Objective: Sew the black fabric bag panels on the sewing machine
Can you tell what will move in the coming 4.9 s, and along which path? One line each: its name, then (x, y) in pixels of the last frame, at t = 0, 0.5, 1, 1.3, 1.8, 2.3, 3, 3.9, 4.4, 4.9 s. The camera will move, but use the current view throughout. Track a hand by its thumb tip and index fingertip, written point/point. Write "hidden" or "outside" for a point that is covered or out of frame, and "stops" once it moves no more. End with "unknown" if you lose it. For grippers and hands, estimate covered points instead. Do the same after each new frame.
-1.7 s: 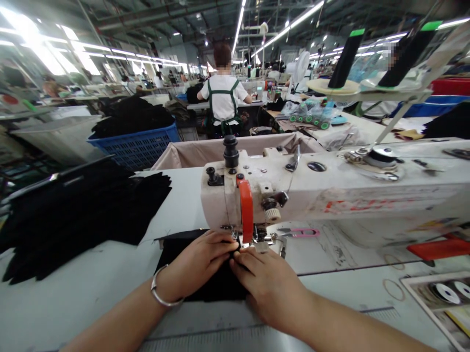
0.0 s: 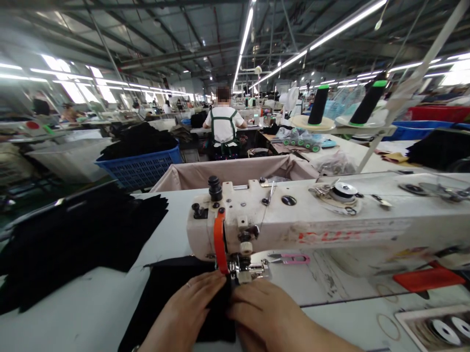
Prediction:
black zippered fabric bag panel: (180, 298) (180, 295) (184, 277) (185, 275) (186, 271) (184, 267) (183, 262) (184, 256) (180, 259) (208, 340)
left hand: (202, 308)/(230, 286) (209, 311)/(235, 296) (220, 294)/(232, 291) (225, 297)/(234, 296) (220, 295)/(233, 295) (228, 285)/(235, 294) (219, 275)/(231, 278) (219, 270)/(229, 275) (219, 266)/(230, 270) (212, 298)/(239, 291)
right hand: (238, 325)/(228, 321) (231, 330)/(231, 328) (231, 325)/(225, 314) (240, 325)/(232, 326) (245, 315)/(234, 315) (241, 318)/(227, 307) (247, 305)/(235, 302) (248, 301)/(234, 298) (245, 297)/(231, 290) (244, 311)/(232, 312)

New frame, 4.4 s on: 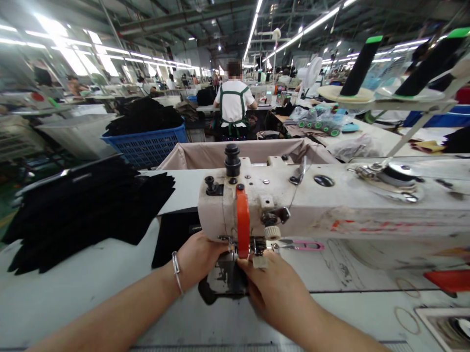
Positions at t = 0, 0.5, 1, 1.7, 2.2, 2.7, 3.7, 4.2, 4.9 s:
black zippered fabric bag panel: (187, 237) (216, 314) (215, 309) (207, 299) (224, 301) (208, 304) (205, 296) (204, 297) (206, 286)
left hand: (227, 246)/(238, 251) (220, 275)/(248, 271) (232, 278)/(242, 280) (185, 285)/(175, 264) (183, 295)/(216, 296) unknown
right hand: (253, 278)/(239, 269) (252, 291)/(240, 290) (238, 307)/(235, 301) (244, 308)/(238, 299) (242, 292)/(227, 284) (237, 345)/(230, 339) unknown

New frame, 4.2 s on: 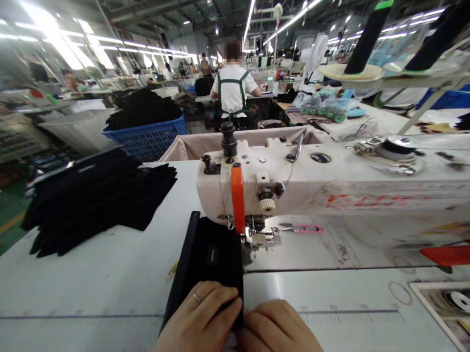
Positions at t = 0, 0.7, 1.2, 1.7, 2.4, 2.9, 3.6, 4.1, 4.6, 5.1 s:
black zippered fabric bag panel: (208, 274) (209, 264) (210, 264) (210, 246) (208, 220) (203, 210) (189, 261) (199, 266) (195, 267) (196, 249)
left hand: (228, 314)/(241, 307) (227, 308)/(242, 316) (228, 310)/(242, 319) (230, 289)/(241, 294) (231, 242)/(239, 244) (227, 230)/(235, 235) (230, 244)/(238, 241) (227, 255)/(239, 241) (226, 299)/(239, 275) (227, 275)/(242, 256)

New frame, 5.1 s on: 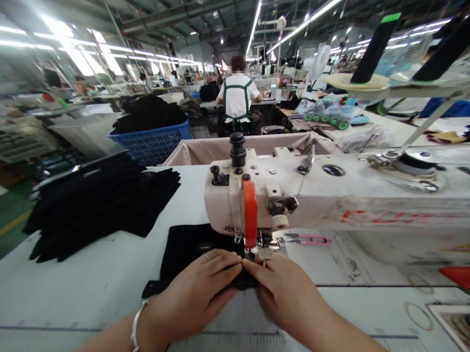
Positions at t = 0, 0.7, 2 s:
black zippered fabric bag panel: (198, 259) (201, 216) (197, 230)
left hand: (230, 288)/(246, 268) (223, 251)/(234, 246) (237, 246)/(244, 248)
right hand: (262, 278)/(242, 263) (268, 256)/(264, 257) (255, 252)/(247, 251)

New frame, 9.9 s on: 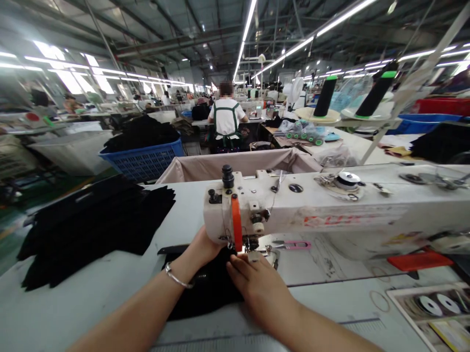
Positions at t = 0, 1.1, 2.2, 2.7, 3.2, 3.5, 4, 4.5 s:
black zippered fabric bag panel: (202, 282) (197, 274) (195, 277) (194, 274) (195, 259) (195, 252) stops
left hand: (235, 219)/(238, 218) (222, 266)/(238, 260) (217, 284)/(233, 272) (222, 289)/(243, 273) (229, 275)/(240, 264) (226, 280)/(237, 276) (221, 265)/(230, 268) (224, 264)/(234, 257)
right hand: (235, 279)/(225, 264) (247, 282)/(233, 264) (253, 305)/(243, 305) (249, 309)/(247, 312) (245, 302)/(238, 300) (252, 296)/(247, 302) (254, 290)/(245, 288) (243, 276)/(237, 275)

